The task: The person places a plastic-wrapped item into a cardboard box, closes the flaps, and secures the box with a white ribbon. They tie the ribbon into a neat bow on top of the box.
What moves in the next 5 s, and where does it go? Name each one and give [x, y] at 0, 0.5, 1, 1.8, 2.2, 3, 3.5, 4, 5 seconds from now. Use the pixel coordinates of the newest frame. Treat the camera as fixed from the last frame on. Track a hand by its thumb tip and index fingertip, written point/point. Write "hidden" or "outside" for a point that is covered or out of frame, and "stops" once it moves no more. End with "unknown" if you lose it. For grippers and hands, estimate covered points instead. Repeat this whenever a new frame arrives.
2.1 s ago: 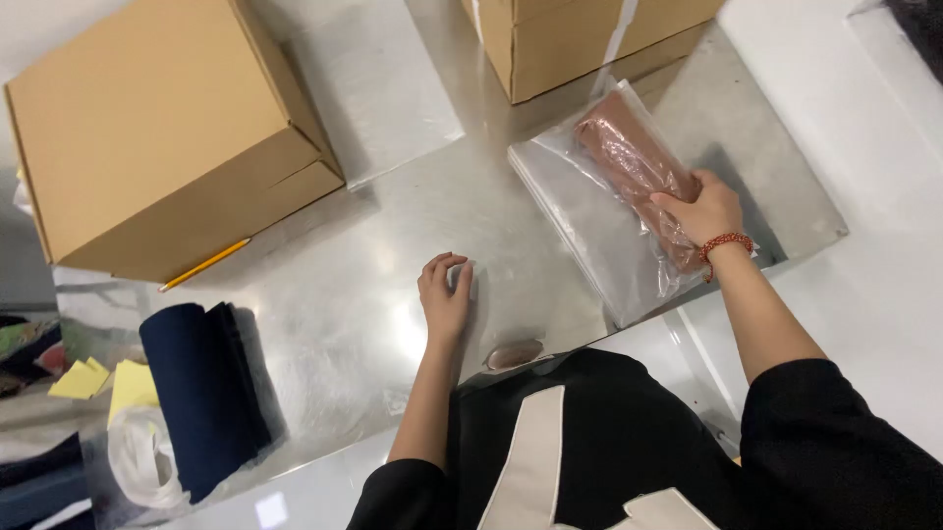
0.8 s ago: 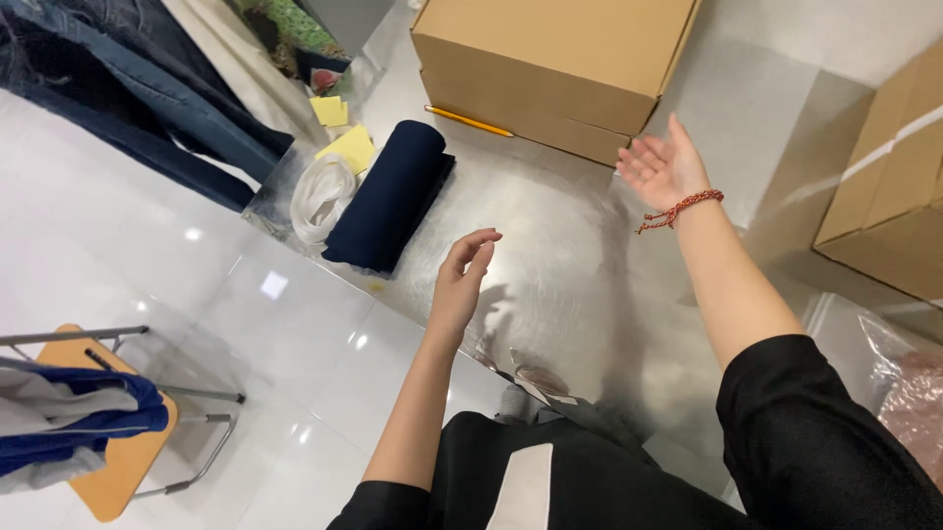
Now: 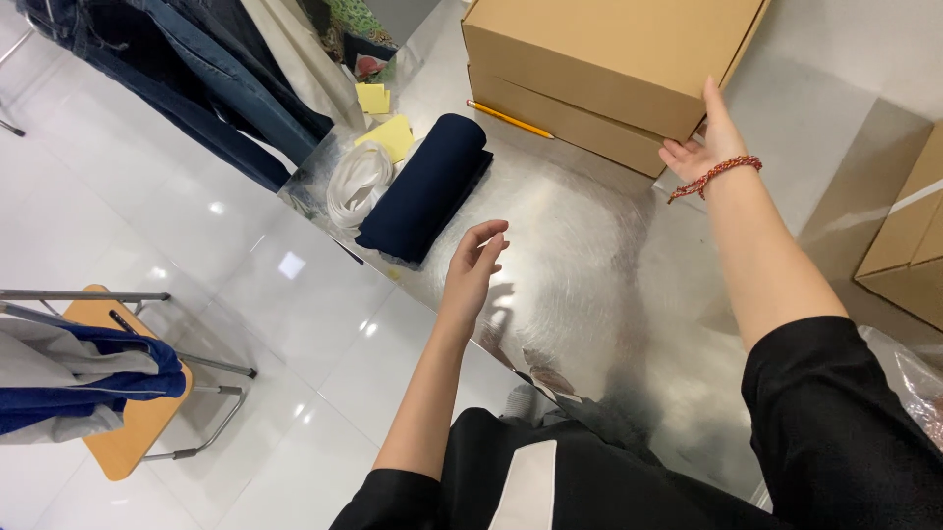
brown fabric roll in clear plastic bag: [914, 390] [914, 390] [914, 390] [914, 390] [914, 390] [914, 390] [914, 390] [914, 390] [937, 523]
brown cardboard mailer box: [619, 44] [646, 86] [646, 248] [608, 362] [605, 374] [608, 388] [643, 290] [621, 224] [593, 201]
left hand: [498, 236]/[507, 228] [528, 252]/[523, 239] [547, 326]/[546, 322] [526, 441]/[522, 425] [512, 449]/[520, 434] [555, 431]/[524, 367] [525, 262]/[532, 248] [466, 291]/[473, 264] [464, 275]/[469, 255]
right hand: [711, 77]/[693, 112] [757, 196]/[736, 210] [753, 398]/[733, 390] [719, 477]/[697, 461] [760, 504]/[716, 489] [748, 452]/[751, 428] [781, 276]/[890, 234] [714, 181]/[780, 150] outside

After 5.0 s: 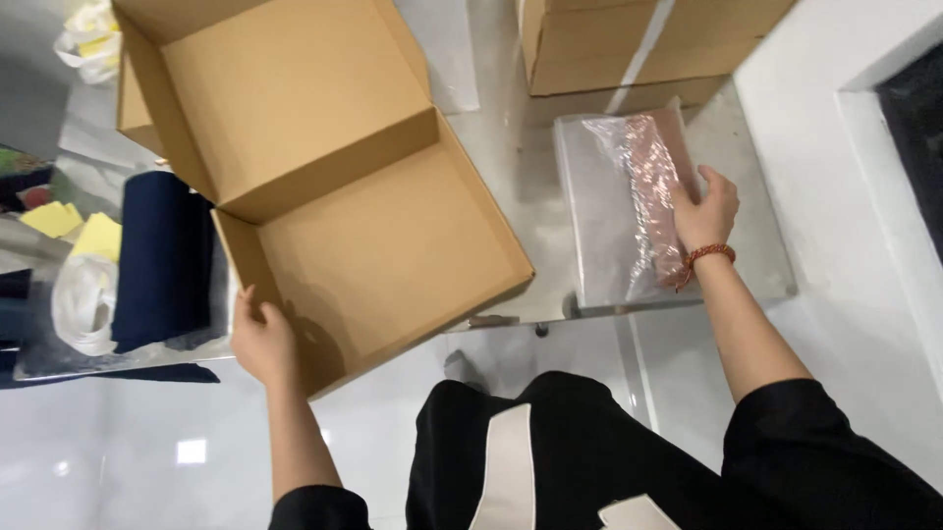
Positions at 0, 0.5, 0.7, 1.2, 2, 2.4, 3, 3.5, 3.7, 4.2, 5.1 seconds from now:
brown fabric roll in clear plastic bag: [645, 199] [652, 201] [653, 197] [631, 152] [390, 227] [385, 244] [390, 234] stops
brown cardboard mailer box: [327, 169] [332, 175] [333, 172] [333, 175] [336, 178] [329, 176] [319, 163] [315, 148] [322, 148] [333, 144] [332, 160]
left hand: [262, 307]/[253, 287] [266, 306]/[253, 287] [267, 308]/[253, 288] [263, 301]/[254, 289] [256, 301]/[257, 288] [265, 301]/[252, 289] [260, 279]/[247, 271] [249, 268]/[243, 256] [252, 267]/[243, 255] [263, 261]/[246, 251] [217, 258]/[201, 250]
right hand: [672, 182]/[700, 166] [654, 196]/[692, 218] [644, 221]/[691, 220] [644, 154]/[634, 167] [367, 244]/[375, 257] [348, 258]/[385, 261] [371, 258]/[393, 275] [445, 62]/[438, 55] [425, 41]/[417, 30] [410, 45]/[422, 26] [449, 112]/[451, 102]

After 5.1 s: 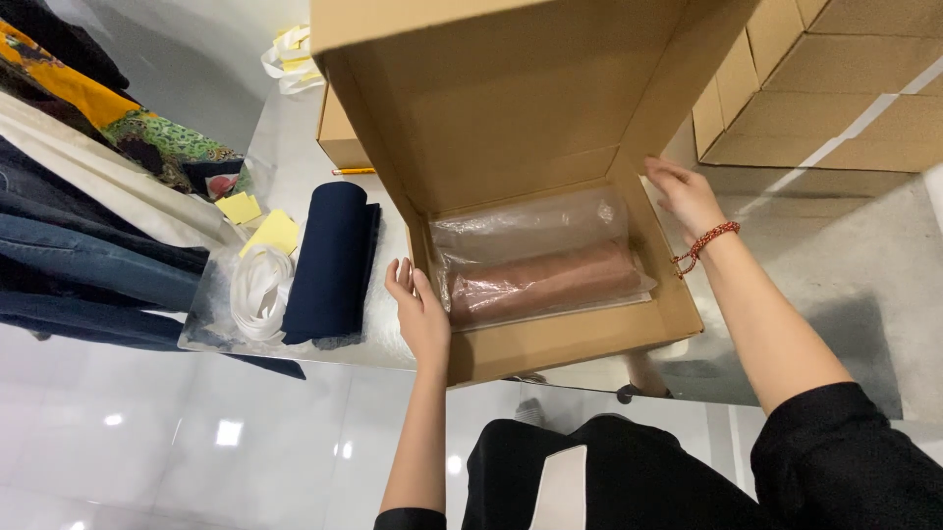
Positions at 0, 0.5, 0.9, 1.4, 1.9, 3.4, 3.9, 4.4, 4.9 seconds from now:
brown cardboard mailer box: [530, 199] [557, 223] [566, 245] [570, 271] [574, 274] [568, 274] [578, 289] [578, 287] [566, 182]
left hand: [415, 274]/[395, 263] [395, 286]/[389, 259] [386, 320]/[397, 285] [425, 331]/[441, 294] [471, 371]/[464, 344] [503, 400]/[475, 379] [498, 419]/[474, 401] [486, 415]/[475, 404] [380, 308]/[377, 263]
right hand: [648, 170]/[645, 160] [665, 195]/[652, 185] [712, 234]/[696, 223] [750, 313]/[732, 300] [770, 347]/[754, 301] [718, 280]/[712, 275] [744, 309]/[734, 299] [774, 276]/[734, 274] [839, 129]/[764, 152]

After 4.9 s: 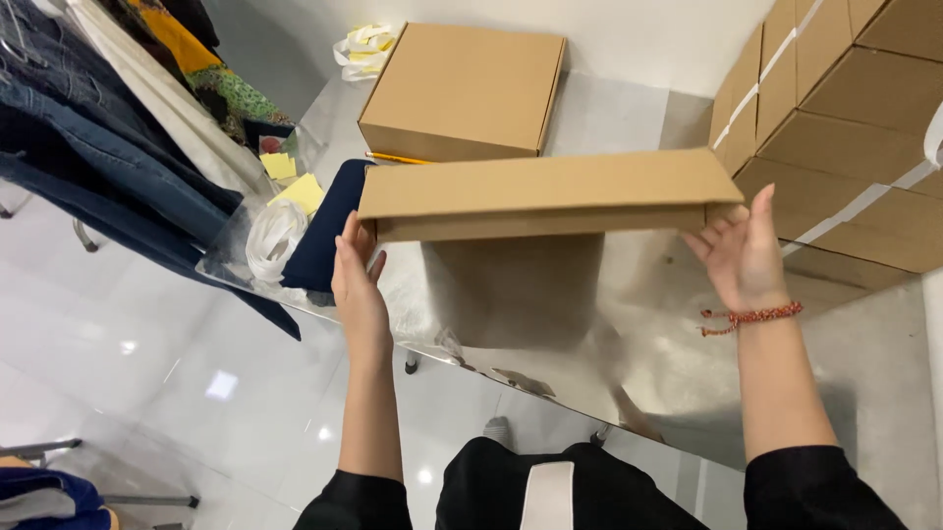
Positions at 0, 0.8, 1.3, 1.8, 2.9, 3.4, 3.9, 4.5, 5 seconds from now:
brown cardboard mailer box: [545, 194] [538, 149] [539, 159] [561, 218] [538, 263] [509, 267] stops
white ribbon: [276, 240] [276, 240] [276, 240] [276, 240] [276, 240] [276, 240] [270, 226] [291, 226] [186, 202]
left hand: [338, 243]/[352, 213] [340, 97]/[355, 69] [352, 147]/[368, 133] [362, 186]/[345, 152] [450, 329]/[419, 330] [423, 303]/[414, 303] [275, 250]/[277, 250] [302, 234]/[290, 225] [173, 177]/[178, 187]
right hand: [774, 188]/[715, 200] [728, 28]/[695, 98] [685, 110]/[673, 128] [769, 162]/[716, 203] [592, 345]/[601, 314] [430, 352]/[425, 283] [375, 286]/[390, 257] [370, 278]/[389, 255] [382, 281]/[395, 254]

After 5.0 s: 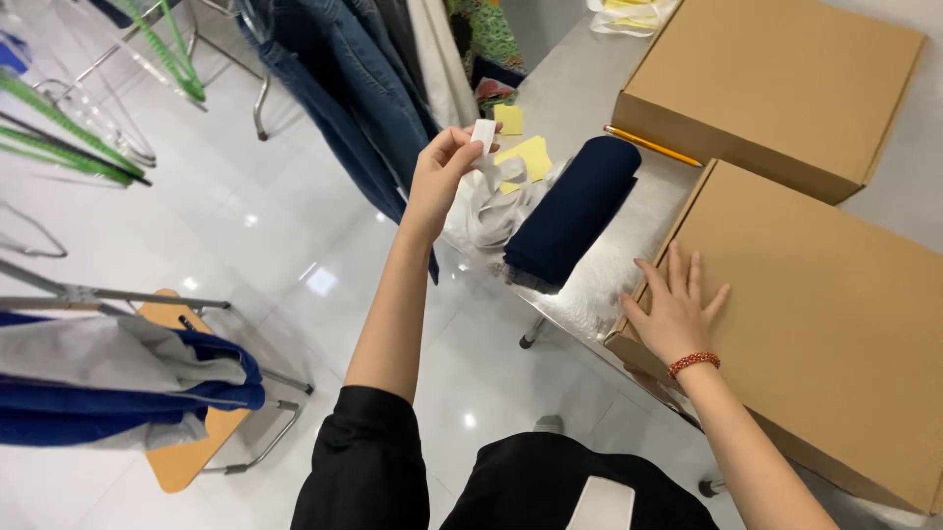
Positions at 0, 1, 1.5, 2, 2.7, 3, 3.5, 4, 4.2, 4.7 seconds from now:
white ribbon: [486, 169] outside outside outside outside outside outside outside outside outside
left hand: [488, 141]/[485, 152] outside outside outside outside outside outside outside outside outside
right hand: [620, 295]/[637, 265] [343, 496]/[335, 506] outside outside outside outside outside outside outside outside

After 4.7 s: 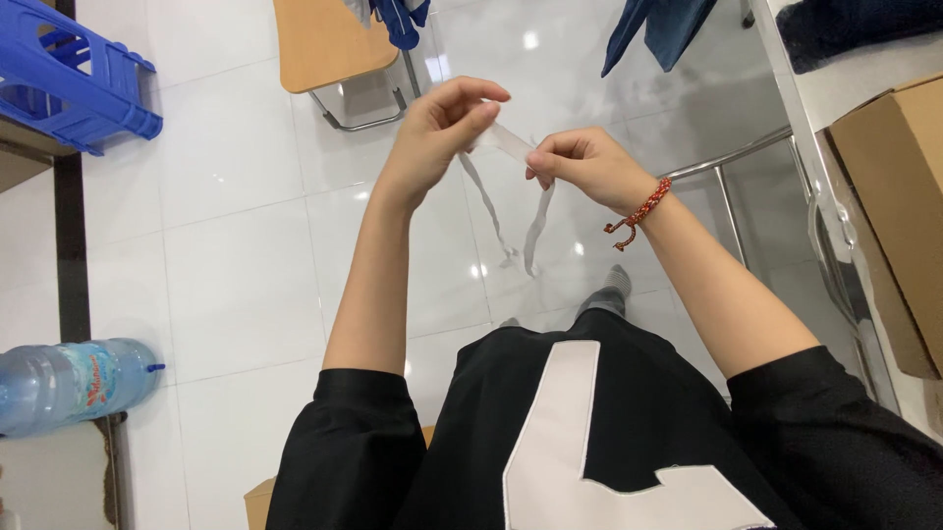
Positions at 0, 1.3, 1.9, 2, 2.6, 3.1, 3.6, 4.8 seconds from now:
white ribbon: [511, 144] [546, 169] [655, 176] [683, 183] [677, 183] [662, 194] [670, 183] outside
left hand: [494, 106]/[505, 103] [531, 153]/[506, 175] [570, 159]/[546, 170] [592, 162]/[569, 170] [687, 179]/[693, 176] [647, 184]/[654, 184] [653, 167]/[657, 168] outside/[931, 74]
right hand: [528, 157]/[542, 183] [567, 167]/[569, 171] [742, 188]/[743, 208] [778, 201]/[794, 234] [676, 159]/[661, 159] [687, 190]/[676, 189] [689, 192]/[690, 210] outside

